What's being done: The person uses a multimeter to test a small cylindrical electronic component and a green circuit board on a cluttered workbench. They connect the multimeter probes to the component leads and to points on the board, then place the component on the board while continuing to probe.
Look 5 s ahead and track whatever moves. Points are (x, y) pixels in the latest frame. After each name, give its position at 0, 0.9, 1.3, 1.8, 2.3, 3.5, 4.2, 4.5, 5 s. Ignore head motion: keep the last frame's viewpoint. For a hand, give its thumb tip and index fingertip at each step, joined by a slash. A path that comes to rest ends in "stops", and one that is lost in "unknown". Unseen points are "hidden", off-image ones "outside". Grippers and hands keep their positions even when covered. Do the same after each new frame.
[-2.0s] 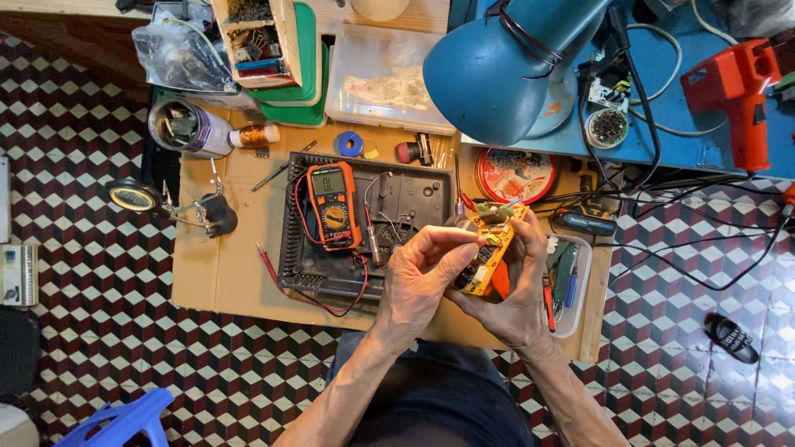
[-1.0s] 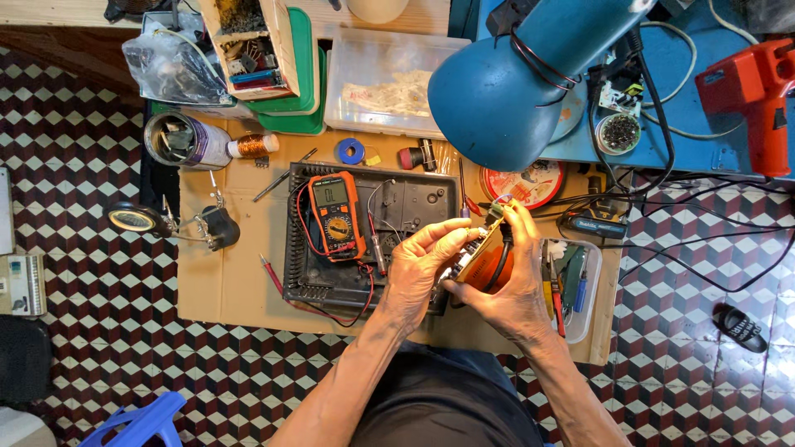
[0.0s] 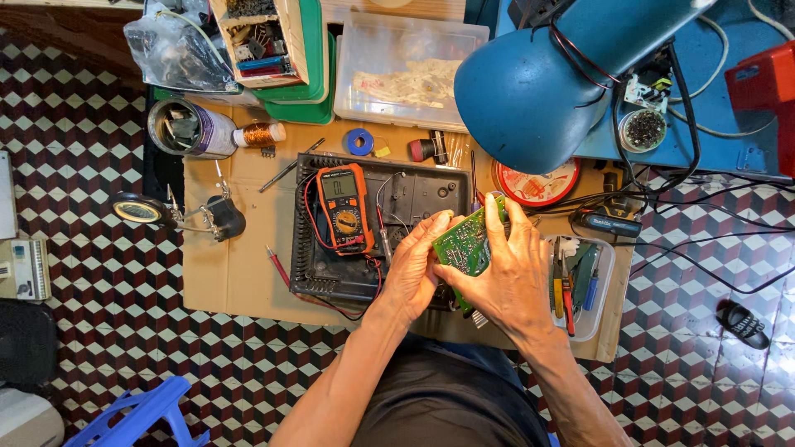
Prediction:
green circuit board: (472, 248) (423, 225) (446, 220) stops
red multimeter probe: (278, 266) (278, 266) (288, 270) (283, 271) (322, 246) (419, 260) (411, 257) stops
black multimeter probe: hidden hidden (323, 257) (323, 257) hidden (383, 275) (377, 272) (374, 269) (372, 284)
left hand: (439, 219)/(448, 216) (273, 302)/(278, 295) (234, 292)/(246, 285) (217, 290)/(229, 285) (198, 290)/(211, 281) (359, 233)/(367, 216) (360, 231)/(369, 217) (362, 233)/(367, 218) (368, 245)/(368, 209)
right hand: (442, 273)/(493, 195) (408, 243)/(428, 187) (284, 308)/(288, 287) (282, 285)/(288, 278) (306, 263)/(325, 263) (394, 284)/(388, 272) (389, 279)/(381, 269) (387, 277)/(380, 270) (383, 277)/(378, 265)

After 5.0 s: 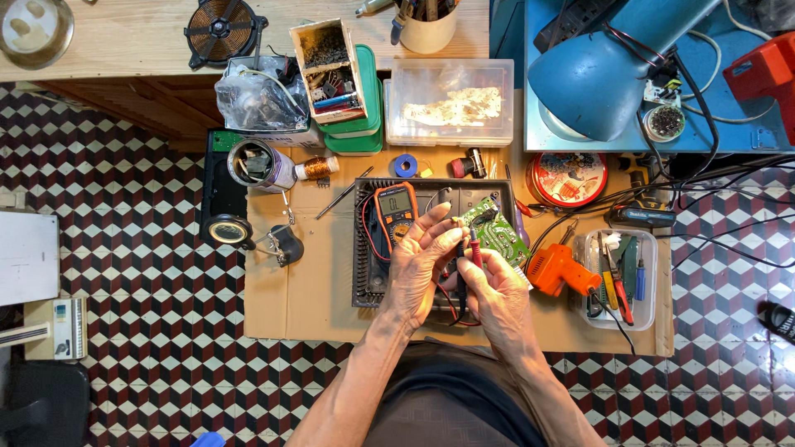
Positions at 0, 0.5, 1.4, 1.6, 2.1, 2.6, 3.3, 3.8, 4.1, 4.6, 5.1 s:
red multimeter probe: (477, 253) (501, 253) (471, 237) (470, 238) (472, 245) (462, 263) stops
black multimeter probe: (461, 267) (445, 266) (429, 256) (428, 257) hidden hidden hidden hidden hidden hidden hidden
small yellow cylindrical component: (465, 231) (456, 229) (446, 222) (446, 222) (453, 229) (445, 252) stops
left hand: (453, 236)/(446, 211) (445, 232)/(446, 215) (440, 231)/(436, 211) (440, 233)/(436, 211) (447, 239)/(443, 218) (441, 259)/(437, 242) (439, 264)/(431, 243) stops
right hand: (466, 263)/(457, 257) (488, 258)/(489, 231) (466, 245)/(456, 218) (465, 242)/(455, 219) (469, 249)/(460, 231) (464, 268)/(454, 252) stops

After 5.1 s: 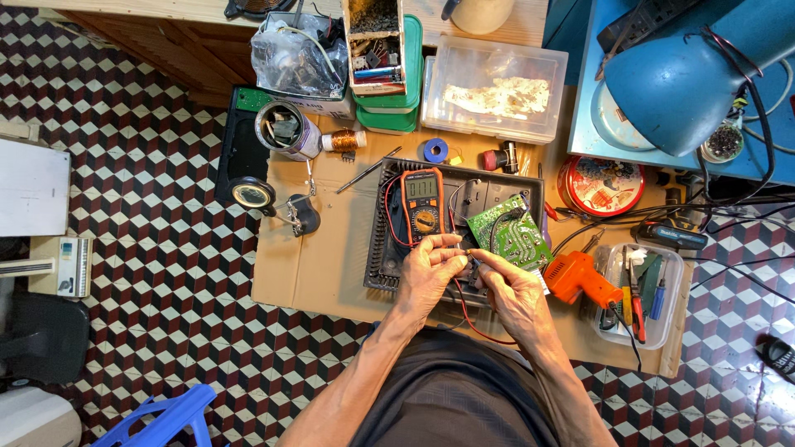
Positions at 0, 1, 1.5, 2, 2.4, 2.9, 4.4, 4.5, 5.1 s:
red multimeter probe: (481, 266) (479, 266) (479, 263) (481, 260) (489, 265) (494, 268) (510, 291) (510, 291) (500, 279)
black multimeter probe: hidden hidden hidden hidden (442, 265) (449, 274) (451, 268) (451, 268) (452, 282)
small yellow cylindrical component: (467, 251) (465, 250) (465, 248) (467, 243) (478, 246) (484, 249) (493, 255) stops
left hand: (464, 260)/(457, 238) (462, 259)/(458, 243) (461, 255)/(455, 235) (459, 253)/(455, 227) (469, 257)/(465, 236) (476, 263)/(469, 232) (475, 267)/(481, 247) (475, 268)/(480, 248) (476, 270)/(474, 250)
right hand: (484, 271)/(474, 253) (481, 270)/(472, 251) (480, 268)/(473, 249) (484, 269)/(474, 244) (492, 273)/(485, 245) (495, 274)/(490, 248) (518, 278)/(504, 256) (518, 277)/(502, 256) (508, 278)/(498, 255)

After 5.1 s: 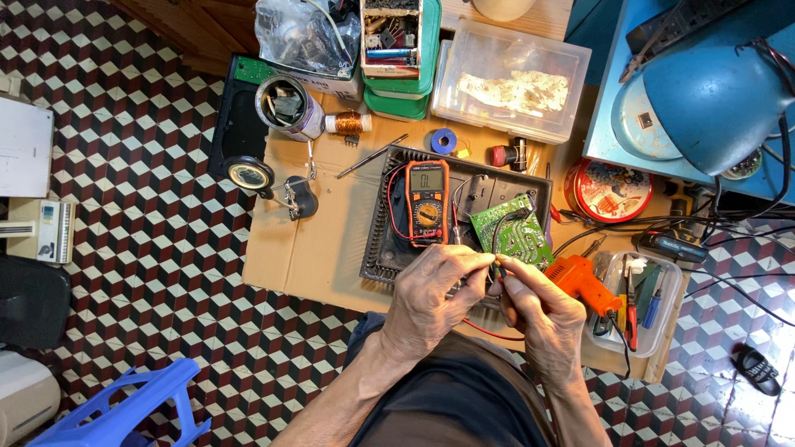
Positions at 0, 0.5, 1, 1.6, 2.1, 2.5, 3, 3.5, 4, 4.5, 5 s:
black multimeter probe: (458, 287) (460, 289) (457, 288) (456, 288) (451, 274) (451, 274) (450, 274) (449, 276) stops
small yellow cylindrical component: (497, 260) (498, 263) (494, 261) (494, 262) (487, 259) (486, 260) (485, 260) (485, 262) (484, 262) (484, 264) (479, 257)

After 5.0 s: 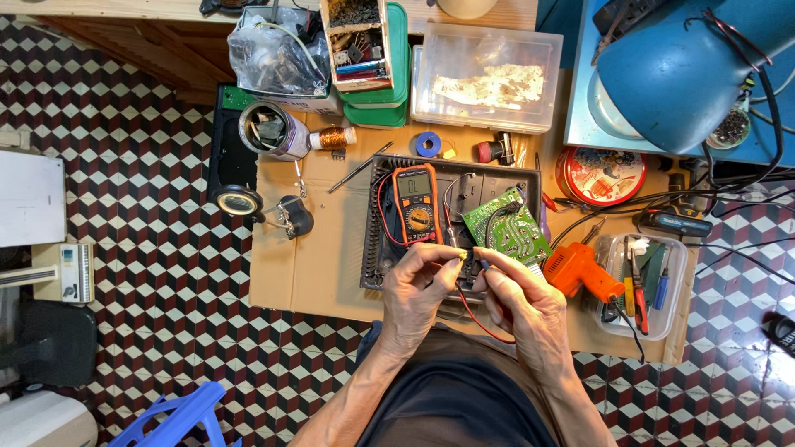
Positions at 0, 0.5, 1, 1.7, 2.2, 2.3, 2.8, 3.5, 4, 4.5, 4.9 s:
red multimeter probe: (487, 269) (487, 263) (473, 264) (472, 264) (472, 262) (471, 262) (472, 261) (471, 262) (470, 263) (493, 260) (522, 257)
black multimeter probe: (431, 278) (438, 291) (444, 289) (445, 288) (446, 287) (446, 286) (446, 287) (446, 287) (446, 288) (460, 283) (489, 271)
small yellow cylindrical component: (463, 256) (456, 246) (460, 244) (462, 246) (461, 246) (461, 245) (461, 244) (461, 246) (461, 247) (485, 242) (523, 236)
left hand: (457, 266)/(458, 255) (447, 257)/(455, 247) (450, 256)/(456, 248) (451, 257)/(459, 249) (451, 256)/(459, 247) (450, 256)/(458, 247) (450, 255)/(458, 246) (450, 256)/(459, 247) (451, 257)/(458, 247) (473, 252)/(483, 245) (509, 241)/(521, 236)
right hand: (496, 277)/(482, 252) (489, 261)/(473, 245) (480, 268)/(467, 247) (478, 269)/(468, 249) (476, 267)/(466, 248) (476, 266)/(466, 247) (476, 265)/(468, 247) (475, 267)/(465, 248) (476, 267)/(465, 249) (498, 266)/(491, 245) (532, 259)/(527, 235)

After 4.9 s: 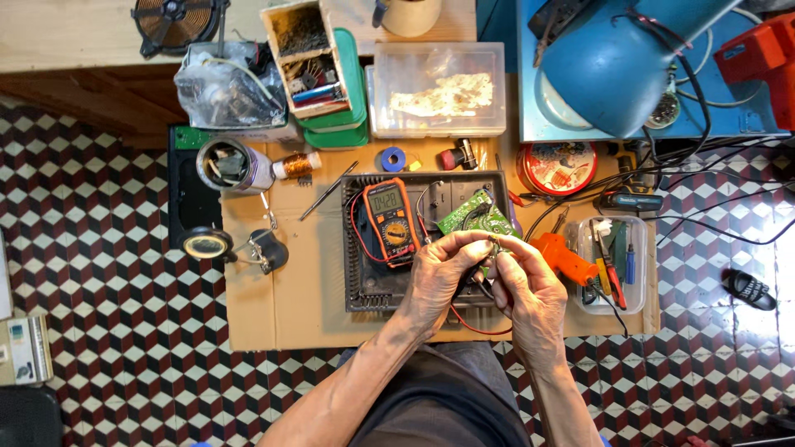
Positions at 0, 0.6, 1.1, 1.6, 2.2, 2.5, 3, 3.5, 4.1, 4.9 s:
red multimeter probe: (497, 257) (507, 240) (497, 261) (442, 242) (416, 252) stops
black multimeter probe: (467, 277) (482, 258) (510, 252) (450, 238) hidden hidden hidden hidden hidden hidden
small yellow cylindrical component: (493, 238) (510, 224) (489, 238) hidden hidden hidden hidden hidden hidden hidden
left hand: (481, 246)/(492, 238) (497, 231)/(502, 225) (479, 246)/(485, 246) (418, 221)/(424, 226) (410, 217)/(408, 211) (435, 232)/(430, 221) (409, 275)/(412, 268) (415, 295)/(417, 288) (436, 305)/(440, 297) (404, 317)/(405, 304)
right hand: (505, 259)/(497, 237) (512, 241)/(511, 221) (492, 248)/(498, 235) (440, 241)/(451, 219) (568, 292)/(556, 280) (653, 302)/(641, 296) (597, 278)/(594, 272) (612, 260)/(611, 268) (610, 237)/(599, 238) (458, 283)/(462, 284)

